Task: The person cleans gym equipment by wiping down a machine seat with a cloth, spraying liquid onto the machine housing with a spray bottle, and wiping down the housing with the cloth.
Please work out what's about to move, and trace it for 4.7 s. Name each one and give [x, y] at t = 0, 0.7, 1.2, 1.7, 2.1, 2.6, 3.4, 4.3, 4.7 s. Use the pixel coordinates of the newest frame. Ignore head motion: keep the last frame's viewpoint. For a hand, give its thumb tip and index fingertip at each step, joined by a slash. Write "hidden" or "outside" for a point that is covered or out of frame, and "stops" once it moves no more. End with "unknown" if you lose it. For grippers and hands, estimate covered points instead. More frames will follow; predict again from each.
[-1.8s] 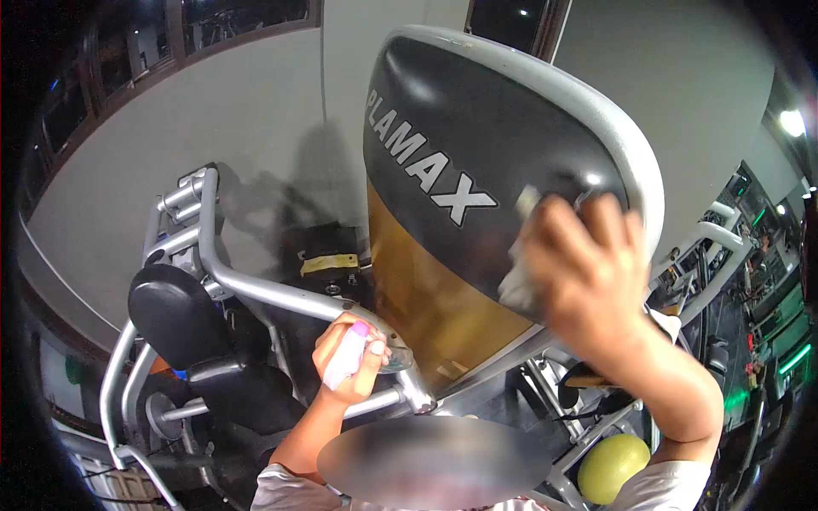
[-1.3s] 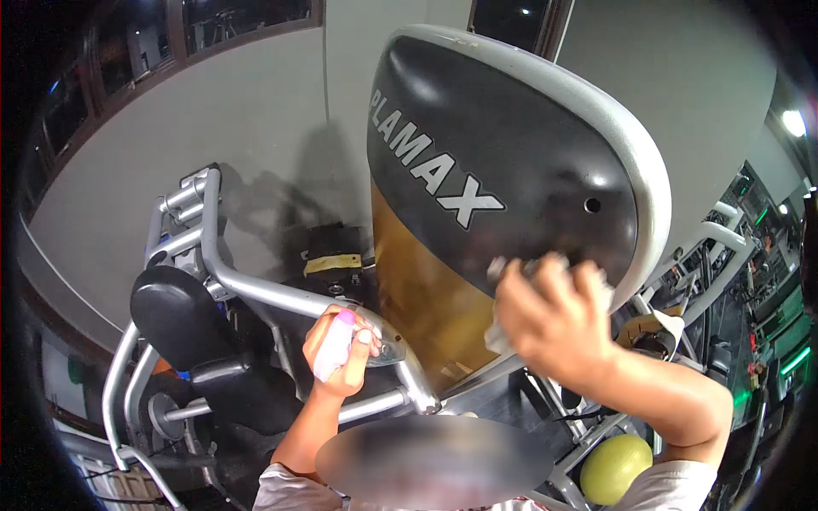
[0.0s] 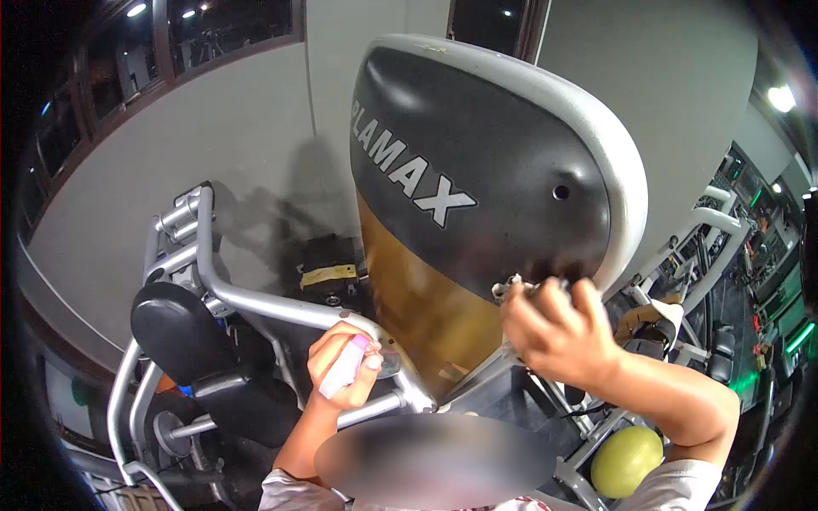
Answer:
gray cleaning cloth: [511, 294] [533, 303] [541, 312] [543, 311] [553, 299] [592, 258] [504, 297] [475, 322] [452, 308]
clear spray bottle with pink nozzle: [348, 364] [349, 358] [353, 359] [353, 356] [354, 356] [367, 384] [361, 387] [352, 380] [345, 377]
left hand: [375, 354]/[369, 350] [371, 343]/[370, 341] [375, 344]/[375, 343] [376, 343]/[374, 341] [380, 344]/[378, 343] [394, 375]/[394, 373] [390, 375]/[387, 370] [381, 366]/[377, 360] [376, 362]/[370, 354]
right hand: [528, 332]/[524, 302] [547, 314]/[551, 289] [549, 341]/[546, 325] [559, 334]/[565, 318] [571, 323]/[577, 306] [595, 261]/[599, 245] [513, 349]/[511, 319] [499, 313]/[496, 278] [475, 297]/[475, 271]

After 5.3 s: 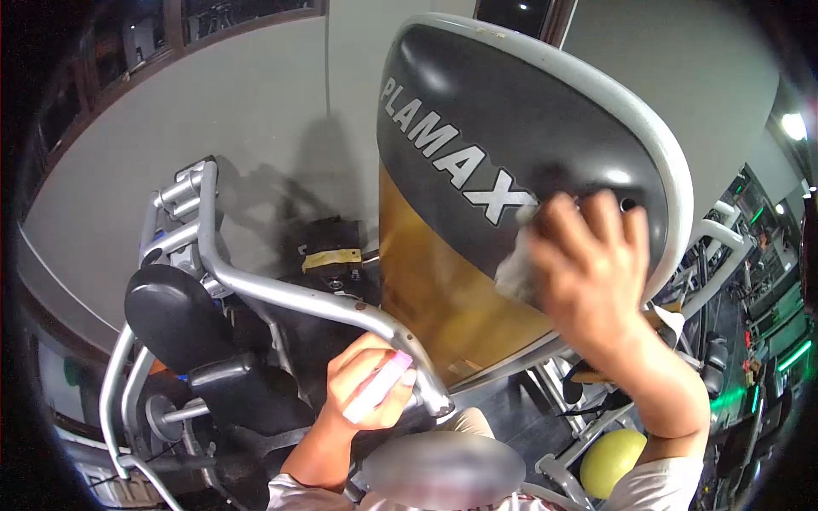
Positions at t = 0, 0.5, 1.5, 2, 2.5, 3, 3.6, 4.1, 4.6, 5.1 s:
gray cleaning cloth: [518, 266] [496, 288] [491, 187] [515, 108] [531, 68] [557, 139] [517, 295] [571, 257] [629, 242] [662, 234]
clear spray bottle with pink nozzle: [378, 387] [379, 388] [383, 380] [384, 379] [386, 374] [384, 374] [382, 368] stops
left hand: [411, 368]/[407, 357] [412, 370]/[406, 360] [406, 364]/[408, 355] [406, 365]/[407, 354] [411, 361]/[413, 349] [410, 362]/[411, 351] [408, 353]/[409, 342] [412, 351]/[412, 342] stops
right hand: [540, 265]/[540, 239] [504, 299]/[506, 272] [529, 175]/[529, 169] [547, 96]/[549, 90] [553, 77]/[558, 75] [589, 127]/[591, 121] [533, 321]/[530, 302] [592, 268]/[589, 244] [645, 255]/[650, 232] [673, 241]/[683, 207]

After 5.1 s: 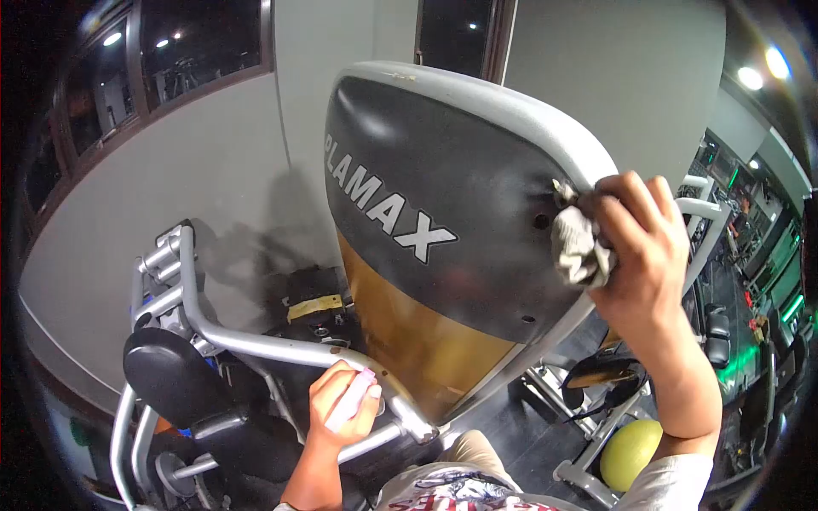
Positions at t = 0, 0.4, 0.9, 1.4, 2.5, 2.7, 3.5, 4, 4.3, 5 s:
gray cleaning cloth: [579, 240] [594, 252] [587, 276] [543, 353] [456, 199] [456, 135] [501, 293] [642, 354] [458, 366] [302, 229]
clear spray bottle with pink nozzle: [350, 400] [349, 412] [350, 413] [351, 413] [349, 414] [341, 413] [473, 392] [648, 284] [747, 105] [551, 49]
left hand: [375, 386]/[373, 382] [375, 398]/[372, 393] [376, 399]/[372, 396] [375, 396]/[371, 393] [372, 397]/[368, 395] [374, 409]/[370, 400] [382, 352]/[458, 301] [702, 434]/[567, 207] [492, 335]/[372, 291] [279, 213]/[252, 192]
right hand: [594, 244]/[595, 208] [597, 254]/[599, 230] [599, 288]/[603, 265] [556, 355]/[559, 337] [491, 179]/[490, 168] [490, 134]/[479, 118] [520, 415]/[501, 330] [641, 330]/[660, 221] [750, 116]/[722, 40] [544, 94]/[545, 53]

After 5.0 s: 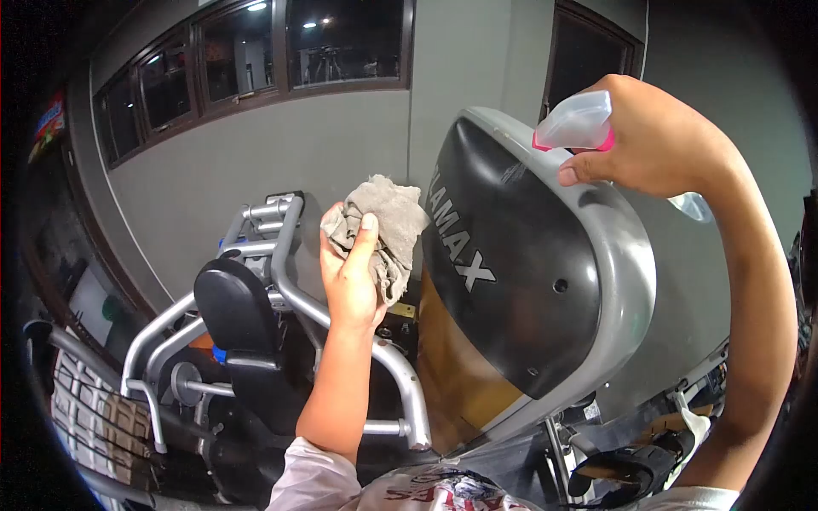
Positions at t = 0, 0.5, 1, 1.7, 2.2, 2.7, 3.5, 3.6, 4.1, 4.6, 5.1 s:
gray cleaning cloth: [381, 233] [432, 199] [493, 158] [502, 221] [505, 217] [486, 183] [496, 160] [501, 160] [470, 156] [478, 153] [483, 162]
clear spray bottle with pink nozzle: [594, 134] [553, 120] [528, 125] [525, 128] [515, 118] [524, 107] [537, 105] [538, 103] [545, 111] stops
left hand: [367, 216]/[355, 195] [430, 180]/[409, 169] [496, 162]/[486, 148] [501, 233]/[500, 198] [502, 220]/[501, 193] [468, 196]/[482, 163] [484, 168]/[495, 143] [486, 169]/[495, 147] [476, 163]/[477, 151] [492, 156]/[486, 148] [481, 171]/[487, 152]
right hand: [576, 175]/[593, 137] [532, 147]/[552, 121] [531, 129]/[520, 116] [531, 136]/[521, 118] [507, 127]/[505, 111] [509, 121]/[514, 109] [517, 125]/[517, 104] [512, 123]/[515, 100] [525, 123]/[525, 105] [530, 125]/[536, 115] [543, 132]/[541, 112]

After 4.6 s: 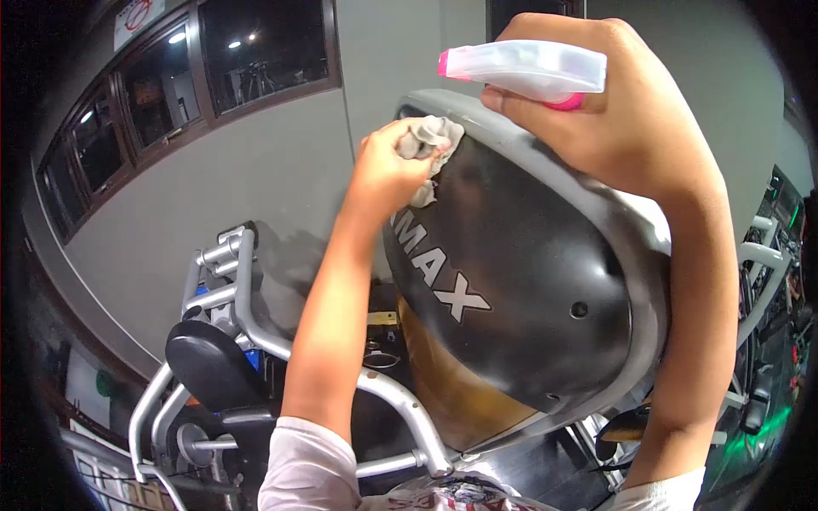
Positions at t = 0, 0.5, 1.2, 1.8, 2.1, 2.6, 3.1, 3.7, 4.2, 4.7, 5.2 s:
gray cleaning cloth: [431, 146] [439, 155] [427, 145] [424, 138] [464, 204] [479, 214] [473, 201] [499, 219] [472, 191] [427, 173] [415, 142]
clear spray bottle with pink nozzle: [537, 74] [536, 81] [494, 70] [497, 78] [497, 101] [569, 45] [565, 42] [541, 84] [560, 58] [566, 63] [571, 82]
left hand: [449, 147]/[439, 137] [438, 168]/[441, 141] [431, 158]/[434, 133] [416, 155]/[428, 127] [450, 212]/[468, 175] [468, 226]/[476, 179] [458, 205]/[467, 167] [469, 226]/[499, 179] [462, 201]/[475, 168] [439, 179]/[434, 154] [421, 146]/[417, 135]
right hand: [516, 98]/[519, 80] [543, 106]/[528, 75] [530, 95]/[511, 71] [503, 86]/[506, 74] [501, 94]/[505, 82] [521, 55]/[524, 44] [531, 57]/[550, 54] [516, 88]/[522, 76] [527, 75]/[528, 60] [526, 74]/[531, 59] [531, 92]/[532, 74]

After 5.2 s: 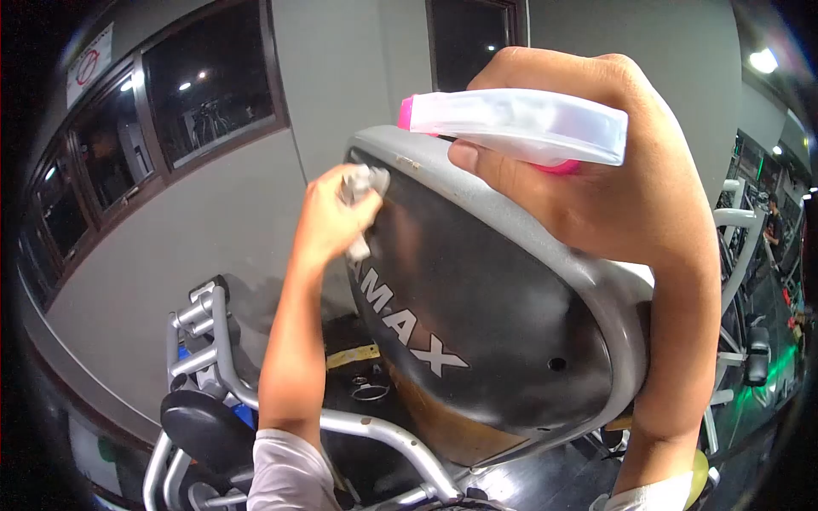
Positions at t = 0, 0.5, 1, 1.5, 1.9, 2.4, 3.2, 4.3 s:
gray cleaning cloth: [364, 192] [337, 172] [345, 154] [343, 154] [348, 165] [361, 180] [382, 176] [466, 278]
left hand: [371, 195]/[366, 183] [348, 166]/[344, 164] [357, 152]/[353, 147] [354, 153]/[351, 146] [357, 165]/[355, 157] [373, 183]/[372, 171] [398, 188]/[390, 178] [470, 290]/[455, 252]
right hand: [482, 151]/[482, 126] [472, 143]/[479, 114] [469, 144]/[488, 111] [468, 157]/[487, 126] [454, 180]/[471, 145] [469, 162]/[486, 127] [470, 162]/[486, 136] [481, 177]/[486, 141]

